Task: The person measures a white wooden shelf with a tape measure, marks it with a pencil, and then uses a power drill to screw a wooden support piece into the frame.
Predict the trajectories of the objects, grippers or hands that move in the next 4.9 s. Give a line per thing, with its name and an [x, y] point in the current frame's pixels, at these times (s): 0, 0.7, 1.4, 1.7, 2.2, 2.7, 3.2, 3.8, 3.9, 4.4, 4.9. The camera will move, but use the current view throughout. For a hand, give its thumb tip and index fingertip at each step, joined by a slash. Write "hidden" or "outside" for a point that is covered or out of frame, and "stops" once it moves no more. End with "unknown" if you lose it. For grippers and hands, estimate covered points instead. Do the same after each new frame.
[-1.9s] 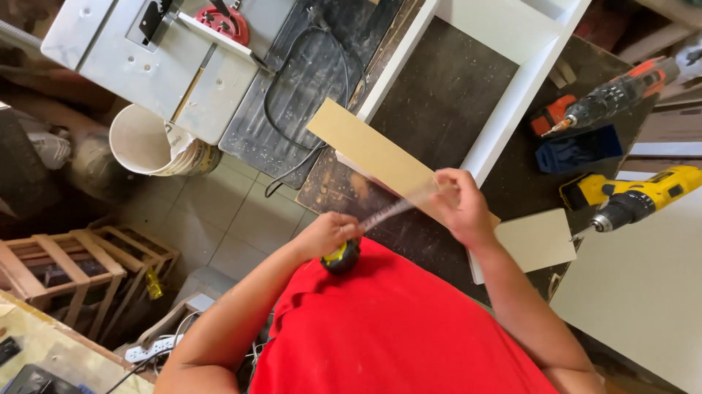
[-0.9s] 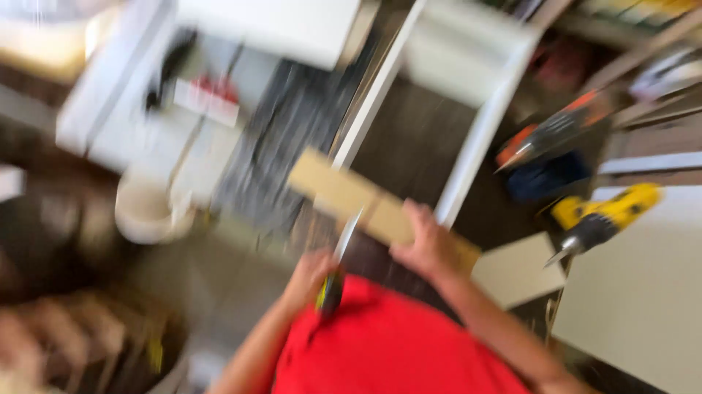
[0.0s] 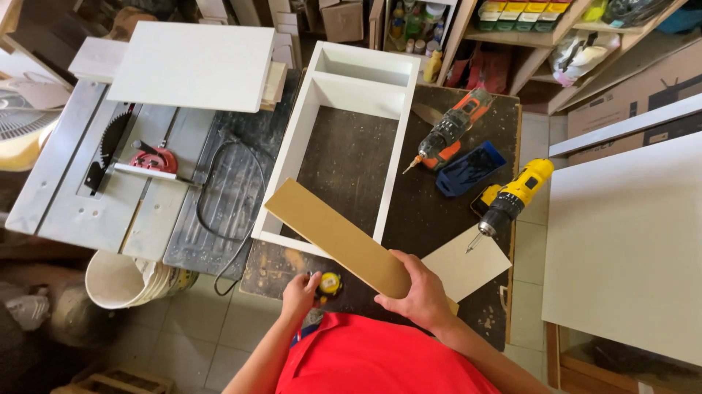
tan wooden board: [351, 245] [278, 188] [390, 54] [400, 74] [412, 35] [413, 55] hidden hidden hidden hidden hidden
red pencil: hidden hidden hidden hidden hidden hidden [328, 308] [384, 356] [393, 363] [491, 366] [574, 300]
left hand: [319, 273]/[315, 287] [265, 204]/[263, 224] outside/[367, 21] [399, 10]/[391, 24] [416, 36]/[415, 39] [426, 47]/[412, 37] [308, 267]/[324, 242] [367, 315]/[354, 330] [399, 343]/[391, 346] [493, 367]/[492, 370] [582, 320]/[584, 319]
right hand: [376, 298]/[393, 252] [344, 283]/[379, 228] [344, 286]/[351, 250] [345, 291]/[352, 252] [344, 295]/[352, 254] [345, 292]/[353, 254] [317, 308]/[316, 313] outside/[422, 391] outside outside outside/[673, 381]

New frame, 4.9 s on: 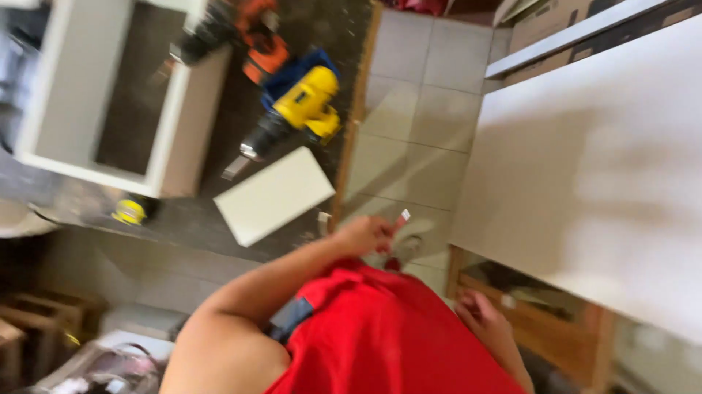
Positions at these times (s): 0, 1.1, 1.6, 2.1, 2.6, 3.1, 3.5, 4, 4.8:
red pencil: [397, 224] [328, 47] [330, 32] [339, 32] stops
left hand: [385, 244]/[390, 242] [345, 50]/[335, 53] [359, 8]/[350, 17] outside outside outside outside outside outside
right hand: [459, 309]/[464, 297] outside outside outside outside outside outside outside outside

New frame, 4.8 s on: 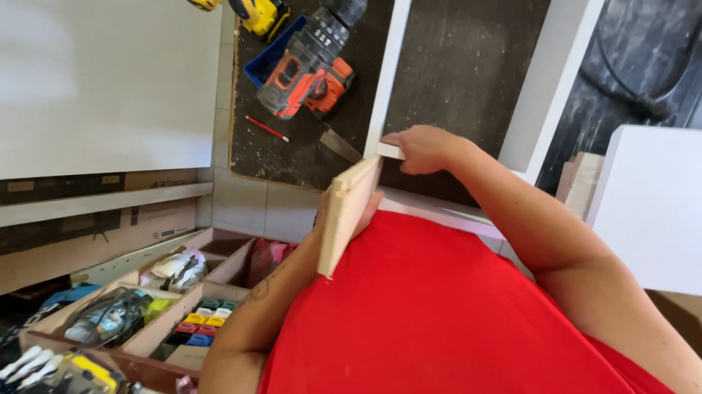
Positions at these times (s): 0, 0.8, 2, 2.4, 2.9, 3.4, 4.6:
tan wooden board: [351, 210] [394, 214] stops
left hand: [374, 201]/[359, 167] [367, 168]/[368, 151] [375, 149]/[365, 160] [376, 151]/[367, 159] [391, 150]/[374, 155] [387, 150]/[365, 160] [369, 168]/[369, 158]
right hand: [403, 167]/[389, 151] [387, 159]/[379, 150] [401, 175]/[393, 169] [397, 168]/[390, 156] [426, 155]/[429, 156] [392, 154]/[402, 152] [399, 163]/[394, 150]

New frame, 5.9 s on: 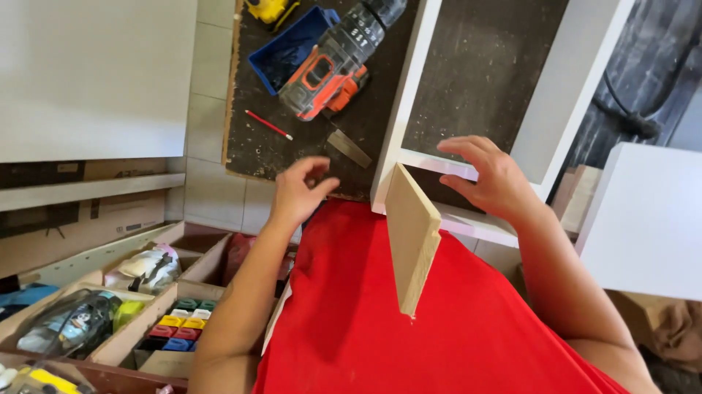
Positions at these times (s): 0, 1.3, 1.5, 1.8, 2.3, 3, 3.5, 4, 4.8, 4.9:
orange and black cordless drill: [331, 66] [255, 123] [264, 127] [270, 124] [275, 124] [269, 119] [270, 119] [271, 119] stops
left hand: [337, 183]/[329, 162] [258, 161]/[250, 166] [271, 162]/[266, 169] [275, 157]/[273, 161] [277, 157]/[279, 161] [274, 154]/[265, 161] [273, 155]/[265, 161] [272, 154]/[267, 159] [278, 156]/[271, 161] [279, 156]/[276, 160]
right hand: [445, 179]/[439, 151] [435, 181]/[435, 170] [441, 188]/[445, 177] [448, 190]/[452, 182] stops

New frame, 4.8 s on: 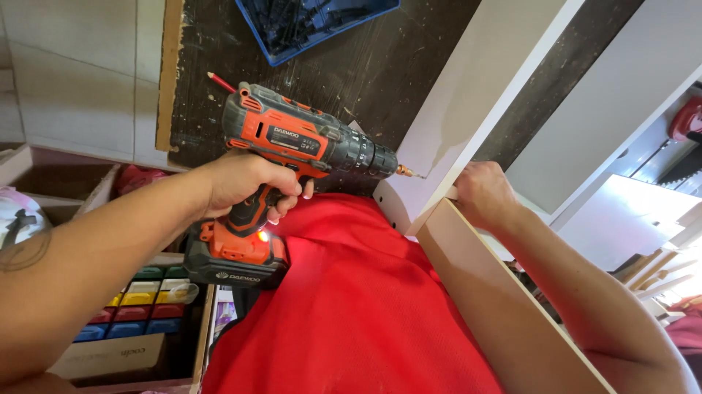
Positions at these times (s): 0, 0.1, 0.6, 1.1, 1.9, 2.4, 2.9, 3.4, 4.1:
left hand: [301, 194]/[292, 203] [302, 193]/[297, 198] [304, 195]/[303, 198] [308, 195]/[305, 200] [312, 197]/[302, 209] [307, 200]/[315, 204] [312, 196]/[298, 214] [310, 196]/[297, 210] [312, 192]/[306, 199]

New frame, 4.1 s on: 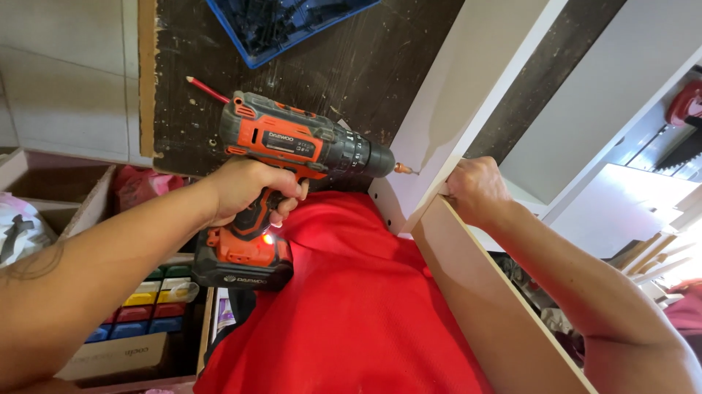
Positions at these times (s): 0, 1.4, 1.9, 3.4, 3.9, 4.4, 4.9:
orange and black cordless drill: [294, 140] [306, 143] [313, 144] [317, 148] [303, 135] [235, 143] [477, 76]
left hand: [299, 193]/[293, 201] [314, 192]/[308, 199] [320, 194]/[315, 199] [324, 196]/[317, 206] [308, 188]/[304, 194] [263, 194]/[256, 228] [455, 15]/[496, 19]

